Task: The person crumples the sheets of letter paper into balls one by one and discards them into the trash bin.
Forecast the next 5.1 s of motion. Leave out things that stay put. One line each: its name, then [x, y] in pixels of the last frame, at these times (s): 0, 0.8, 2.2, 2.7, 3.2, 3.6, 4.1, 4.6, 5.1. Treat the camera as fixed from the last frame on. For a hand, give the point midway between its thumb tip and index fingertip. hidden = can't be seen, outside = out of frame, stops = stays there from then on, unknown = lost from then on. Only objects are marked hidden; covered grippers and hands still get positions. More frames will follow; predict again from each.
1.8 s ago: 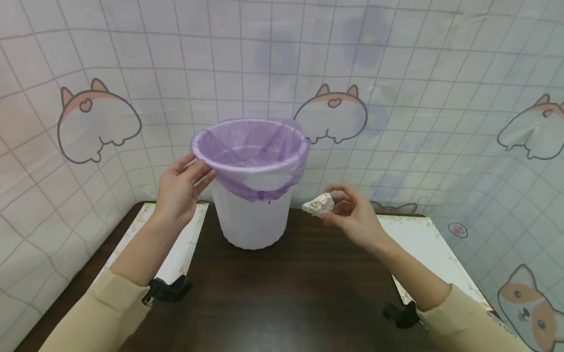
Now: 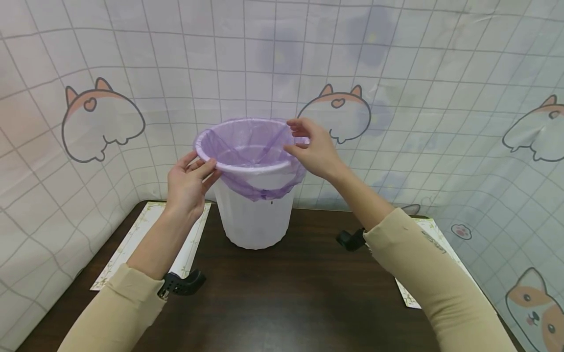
white floral-bordered letter paper: [428, 233] [428, 233] [414, 258] [409, 259] [400, 266] [389, 271] [374, 273] [360, 276] [351, 278]
left hand: [211, 155] [210, 156] [209, 170] [224, 204] [256, 242] [273, 260] [287, 267] [286, 270] [286, 265]
right hand: [286, 137] [340, 178] [403, 239] [404, 248] [396, 252] [388, 258] [381, 250] [380, 252] [375, 260]

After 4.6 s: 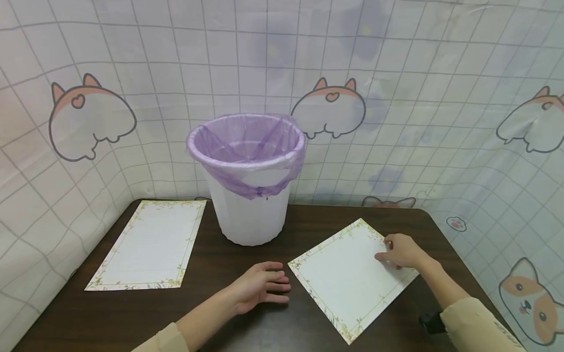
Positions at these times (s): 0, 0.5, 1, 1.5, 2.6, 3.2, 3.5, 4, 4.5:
white floral-bordered letter paper: [356, 271] [347, 273] [347, 274] [347, 275] [331, 271] [316, 276] [311, 283] [306, 281] [301, 286]
left hand: [283, 266] [283, 261] [283, 262] [287, 260] [280, 255] [262, 256] [253, 250] [256, 268] [252, 269]
right hand: [376, 246] [371, 254] [372, 253] [370, 254] [367, 232] [357, 239] [353, 253] [352, 255] [357, 250]

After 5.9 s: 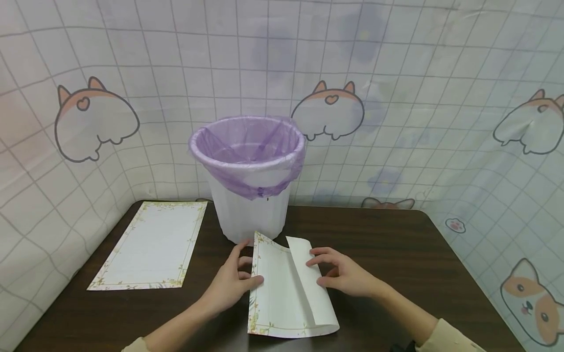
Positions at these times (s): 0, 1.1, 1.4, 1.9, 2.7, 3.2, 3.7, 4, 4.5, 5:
white floral-bordered letter paper: [290, 287] [297, 289] [300, 289] [299, 286] [298, 280] [293, 280] [294, 275] [294, 270] [302, 257] [301, 252]
left hand: [259, 254] [275, 256] [279, 257] [283, 260] [281, 255] [280, 255] [284, 253] [286, 255] [289, 247] [294, 246]
right hand: [310, 270] [306, 268] [305, 270] [306, 267] [309, 268] [304, 276] [302, 274] [302, 270] [303, 259] [303, 252]

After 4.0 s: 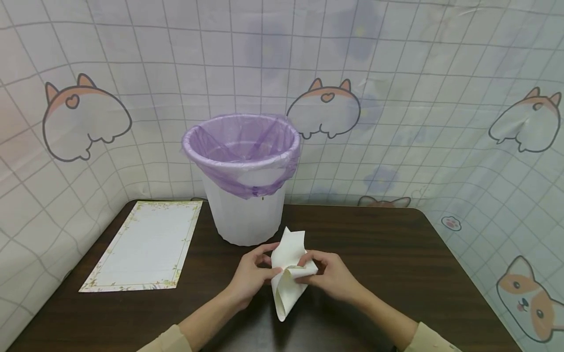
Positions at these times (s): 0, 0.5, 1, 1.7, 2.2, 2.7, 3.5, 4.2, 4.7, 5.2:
white floral-bordered letter paper: [290, 270] [298, 257] [297, 251] [293, 246] [289, 248] [295, 252] [299, 250] [298, 244] [296, 243] [293, 241]
left hand: [281, 255] [285, 247] [289, 246] [284, 244] [278, 246] [286, 247] [289, 251] [291, 250] [290, 237] [291, 238]
right hand: [297, 270] [299, 258] [299, 252] [297, 246] [294, 256] [291, 260] [301, 253] [298, 248] stops

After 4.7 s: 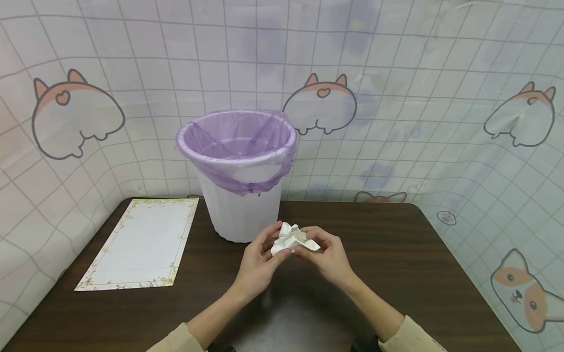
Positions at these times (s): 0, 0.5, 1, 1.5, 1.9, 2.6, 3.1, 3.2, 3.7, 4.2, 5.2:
right hand: [296, 244] [296, 244] [296, 247] [295, 235] [293, 235] [289, 232] [289, 232] [288, 232] [290, 231] [302, 229] [284, 246]

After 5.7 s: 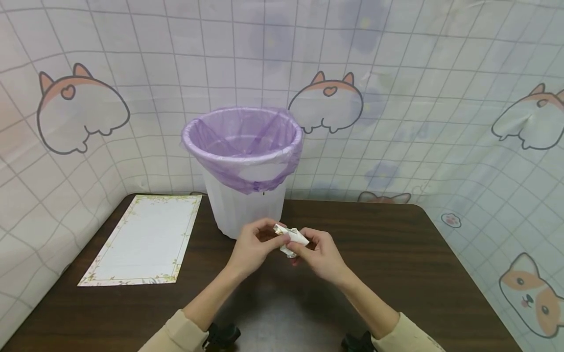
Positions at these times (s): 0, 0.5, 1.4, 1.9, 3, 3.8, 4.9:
white floral-bordered letter paper: [291, 240] [287, 232] [284, 229] [288, 232] [287, 239] [284, 245] [289, 230]
left hand: [288, 232] [281, 226] [278, 224] [277, 228] [285, 233] [282, 237] [283, 228]
right hand: [287, 242] [283, 232] [287, 230] [294, 231] [292, 239] [287, 242] [287, 232]

